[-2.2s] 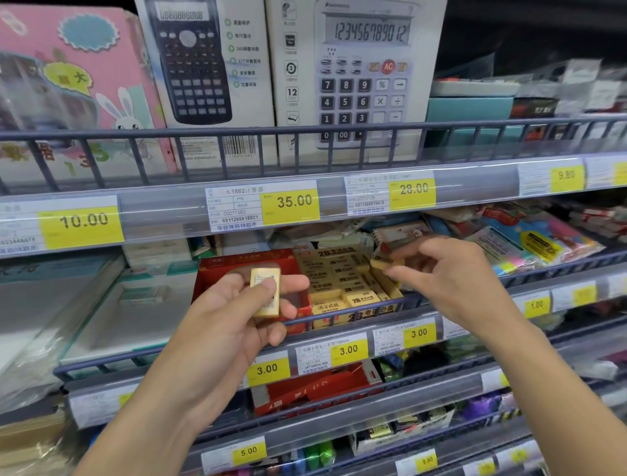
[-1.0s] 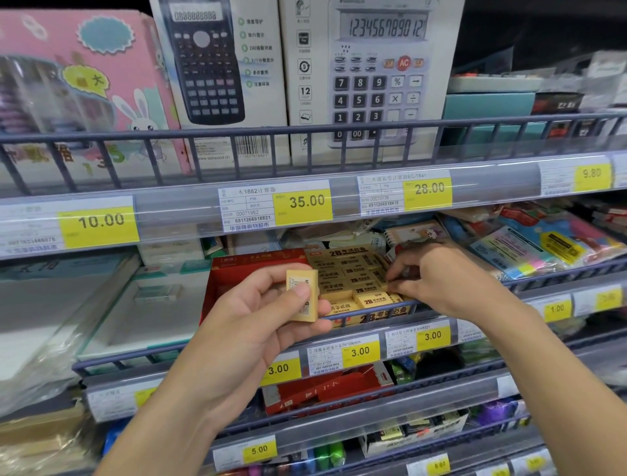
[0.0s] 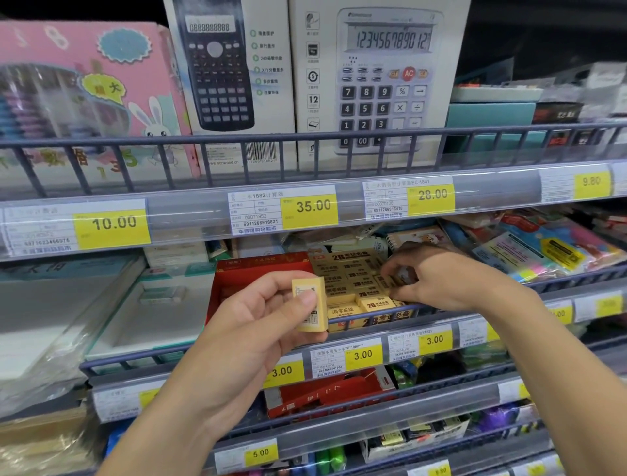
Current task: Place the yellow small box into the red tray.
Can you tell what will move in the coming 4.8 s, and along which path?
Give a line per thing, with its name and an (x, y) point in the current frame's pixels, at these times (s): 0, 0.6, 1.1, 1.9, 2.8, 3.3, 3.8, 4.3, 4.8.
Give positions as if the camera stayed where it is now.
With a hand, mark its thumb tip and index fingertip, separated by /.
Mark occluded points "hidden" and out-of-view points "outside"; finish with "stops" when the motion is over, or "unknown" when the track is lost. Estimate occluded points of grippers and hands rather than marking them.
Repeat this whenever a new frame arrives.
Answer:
yellow boxed eraser: (310, 303) (320, 293) (315, 288) (358, 275) (331, 307) (353, 274) (341, 307) (343, 310) hidden
left hand: (319, 294)/(321, 280) (317, 296)/(314, 275) (310, 294)/(299, 278) (304, 332)/(292, 321) (297, 318)/(312, 289) (304, 310)/(301, 297) (309, 326)/(299, 322) (296, 326)/(300, 300) outside
right hand: (385, 290)/(377, 272) (365, 277)/(354, 259) (334, 299)/(324, 283) (368, 281)/(364, 263) (361, 322)/(352, 277) (364, 286)/(358, 270) (347, 304)/(345, 300) (344, 293)/(340, 284) outside

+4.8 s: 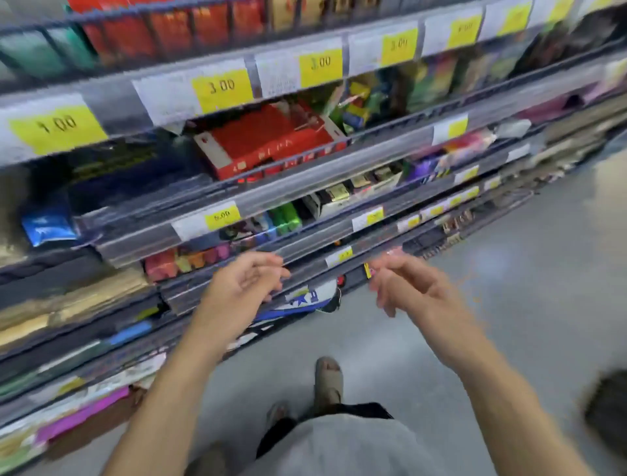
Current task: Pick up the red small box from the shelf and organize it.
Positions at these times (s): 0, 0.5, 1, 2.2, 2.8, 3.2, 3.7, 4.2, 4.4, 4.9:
left hand: (275, 271)/(283, 264) (340, 415)/(345, 413) (422, 378)/(422, 375) (569, 216)/(569, 216) outside outside outside outside outside outside
right hand: (380, 275)/(370, 271) outside (569, 412)/(562, 406) outside outside outside outside outside outside outside

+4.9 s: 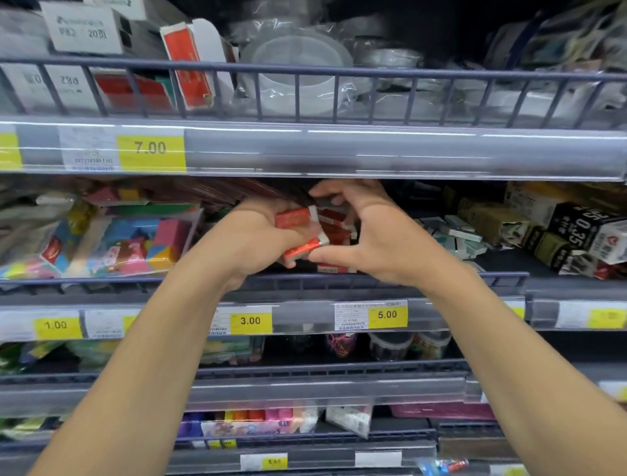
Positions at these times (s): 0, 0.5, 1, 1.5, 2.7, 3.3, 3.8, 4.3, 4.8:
bunch of red and white erasers: (301, 232) (283, 218) (288, 221) (282, 215) (287, 222) (261, 224) (259, 224) (262, 215) (258, 230)
left hand: (315, 229)/(315, 230) (309, 243)/(299, 220) (296, 209)/(299, 214) (292, 203)/(292, 201) (324, 212)/(320, 213) (284, 223)/(283, 213) (284, 221)/(282, 212) (295, 194)/(283, 199) (285, 218)/(276, 213)
right hand: (310, 255)/(309, 196) (328, 270)/(324, 241) (324, 274)/(322, 239) (332, 243)/(326, 225) (297, 234)/(291, 197) (332, 241)/(326, 206) (332, 238)/(323, 215) (280, 227)/(282, 214) (337, 232)/(329, 224)

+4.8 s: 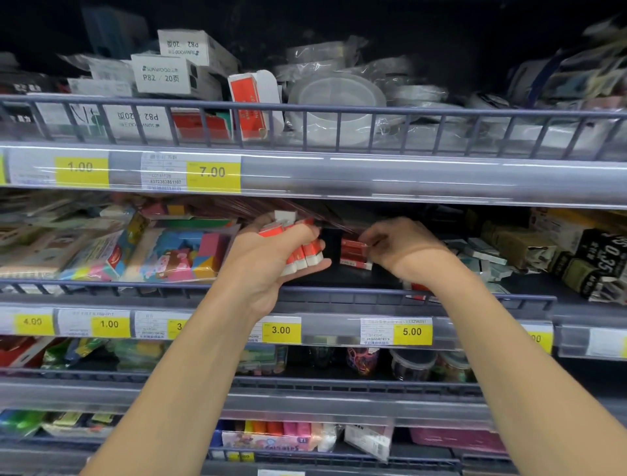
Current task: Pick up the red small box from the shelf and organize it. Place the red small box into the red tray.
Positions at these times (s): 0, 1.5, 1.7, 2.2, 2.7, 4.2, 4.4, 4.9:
bunch of red and white erasers: (293, 245) outside outside outside hidden outside outside outside
red and white eraser: (356, 251) outside outside outside outside outside outside outside
left hand: (318, 235)/(309, 231) outside outside outside outside outside outside outside
right hand: (363, 250)/(355, 243) outside outside outside outside outside outside outside

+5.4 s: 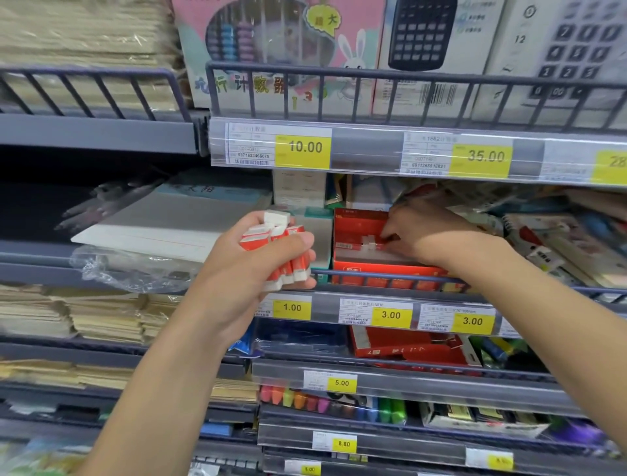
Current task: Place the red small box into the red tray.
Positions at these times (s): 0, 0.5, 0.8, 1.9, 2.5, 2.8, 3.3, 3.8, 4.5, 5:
bunch of red and white erasers: (278, 251) (285, 256) (282, 252) (278, 253) (275, 250) (273, 251) (281, 250) (294, 250) (271, 248) (276, 249)
red and white eraser: hidden hidden hidden hidden (327, 228) (389, 222) (386, 250) hidden hidden hidden
red and white eraser: hidden hidden hidden hidden hidden hidden hidden hidden (359, 221) (355, 252)
left hand: (312, 241)/(300, 228) (320, 236)/(310, 228) (316, 239)/(303, 224) (307, 246)/(304, 236) (308, 238)/(303, 233) (307, 239)/(296, 233) (313, 238)/(306, 232) (329, 237)/(320, 233) (306, 240)/(297, 226) (312, 239)/(306, 233)
right hand: (384, 244)/(387, 244) (313, 275)/(299, 227) (306, 272)/(299, 221) (352, 258)/(346, 246) (335, 237)/(325, 210) (374, 218)/(370, 200) (379, 259)/(373, 245) (357, 233)/(355, 229) (368, 225)/(357, 209) (357, 259)/(348, 246)

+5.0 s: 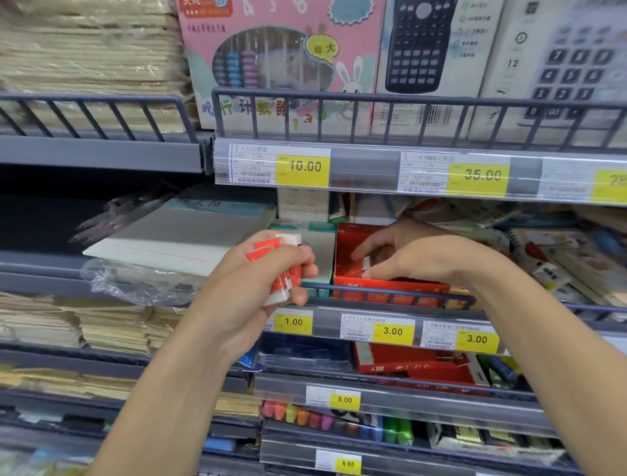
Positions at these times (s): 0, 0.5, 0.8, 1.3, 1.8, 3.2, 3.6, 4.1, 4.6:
bunch of red and white erasers: (277, 264) (287, 267) (304, 269) (304, 257) (295, 250) (306, 242) (314, 248) (304, 244) (290, 247)
red and white eraser: hidden hidden hidden hidden (336, 242) (393, 271) stops
red and white eraser: hidden hidden hidden hidden hidden hidden hidden (344, 228) (378, 221)
left hand: (312, 254)/(307, 249) (324, 255)/(323, 247) (336, 252)/(331, 246) (340, 234)/(334, 240) (340, 231)/(331, 251) (319, 224)/(325, 237) (326, 227)/(332, 243) (333, 239)/(331, 242) (305, 244)/(305, 243)
right hand: (358, 274)/(350, 261) (362, 279)/(359, 271) (355, 272)/(357, 273) (326, 285)/(319, 229) (336, 261)/(326, 228) (389, 280)/(389, 276) (372, 241)/(361, 229) (354, 224)/(350, 228) (366, 225)/(369, 214)

